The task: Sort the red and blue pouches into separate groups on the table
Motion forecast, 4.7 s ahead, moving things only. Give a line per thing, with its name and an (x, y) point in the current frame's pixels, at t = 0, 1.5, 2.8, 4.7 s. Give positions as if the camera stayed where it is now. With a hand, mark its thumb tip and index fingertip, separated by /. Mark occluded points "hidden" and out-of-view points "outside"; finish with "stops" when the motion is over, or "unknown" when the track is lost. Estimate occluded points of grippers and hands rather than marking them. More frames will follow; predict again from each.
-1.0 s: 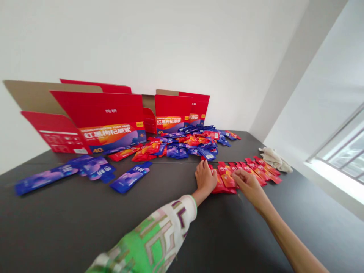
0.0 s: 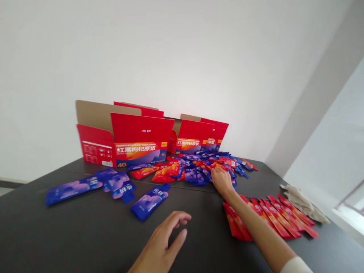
red pouch: hidden (193, 210) (222, 212) (212, 208)
red pouch: hidden (220, 165) hidden (222, 212)
left hand: (188, 231)/(191, 219) (196, 190)/(200, 195) (219, 202)/(215, 191) (198, 158)/(198, 157)
right hand: (212, 173)/(213, 173) (219, 171)/(221, 170) (245, 198)/(243, 196) (206, 161)/(208, 161)

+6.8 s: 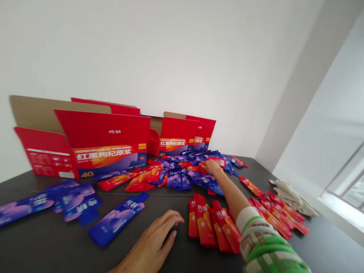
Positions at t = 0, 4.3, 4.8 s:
right hand: (202, 167)/(204, 164) (269, 203)/(266, 194) unknown

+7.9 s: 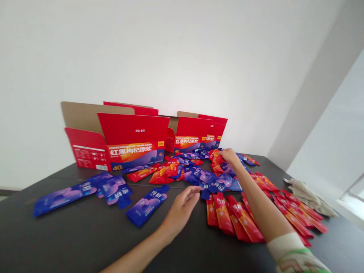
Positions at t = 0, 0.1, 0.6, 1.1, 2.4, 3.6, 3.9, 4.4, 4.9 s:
red pouch: hidden (206, 163) (180, 190) (178, 190) (191, 214) (223, 213) stops
red pouch: hidden hidden hidden (205, 160) (195, 211) (231, 214) stops
blue pouch: hidden hidden hidden hidden hidden hidden (198, 179) (174, 231) (176, 221)
blue pouch: hidden hidden hidden hidden hidden hidden hidden (201, 181) (206, 174)
left hand: (198, 193)/(203, 190) (195, 184)/(202, 185) (180, 181)/(184, 179) (177, 182)/(181, 179) (200, 208)/(187, 197) (172, 216)/(177, 206) (177, 203)/(179, 197) (182, 209)/(187, 208) (179, 198)/(186, 201)

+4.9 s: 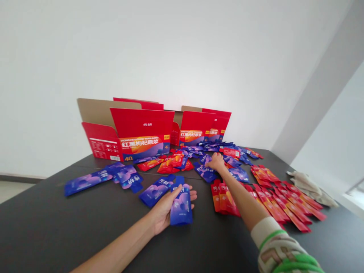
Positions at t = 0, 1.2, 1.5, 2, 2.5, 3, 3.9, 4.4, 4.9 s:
blue pouch: (181, 203) (293, 242) (348, 235) (339, 227) (350, 239) stops
blue pouch: (208, 165) (298, 241) (351, 235) (342, 226) (352, 237) stops
blue pouch: hidden hidden hidden hidden (219, 171) (208, 167) (190, 206) (190, 213) (193, 195)
blue pouch: hidden hidden hidden hidden hidden hidden (205, 173) (206, 170) (195, 190)
left hand: (184, 184)/(191, 188) (283, 224)/(271, 216) (275, 236)/(268, 223) (279, 243)/(280, 234) (200, 225)/(205, 214) (182, 222)/(188, 215) (192, 194)/(199, 192) (194, 199)/(195, 199) (189, 184)/(195, 186)
right hand: (203, 160)/(206, 155) (291, 231)/(279, 218) (349, 231)/(342, 227) (341, 226)/(332, 220) (273, 195)/(260, 189) (206, 175)/(207, 167) (204, 250)/(194, 237) (208, 173)/(210, 167) (198, 199)/(197, 198)

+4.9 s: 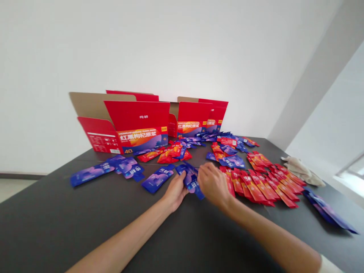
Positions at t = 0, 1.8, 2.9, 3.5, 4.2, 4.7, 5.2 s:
blue pouch: (191, 180) hidden hidden hidden (320, 212) stops
blue pouch: (192, 176) hidden hidden hidden (316, 207) stops
blue pouch: (158, 178) (155, 174) (184, 194) (184, 201) (190, 206) (216, 221) (297, 225)
blue pouch: (131, 169) (131, 169) (131, 169) (136, 175) (190, 201) (215, 216) (295, 222)
left hand: (187, 171)/(192, 173) (170, 189)/(174, 173) (146, 186)/(144, 167) (127, 182)/(134, 172) (195, 197)/(187, 185) (218, 211)/(205, 194) (229, 228)/(220, 196)

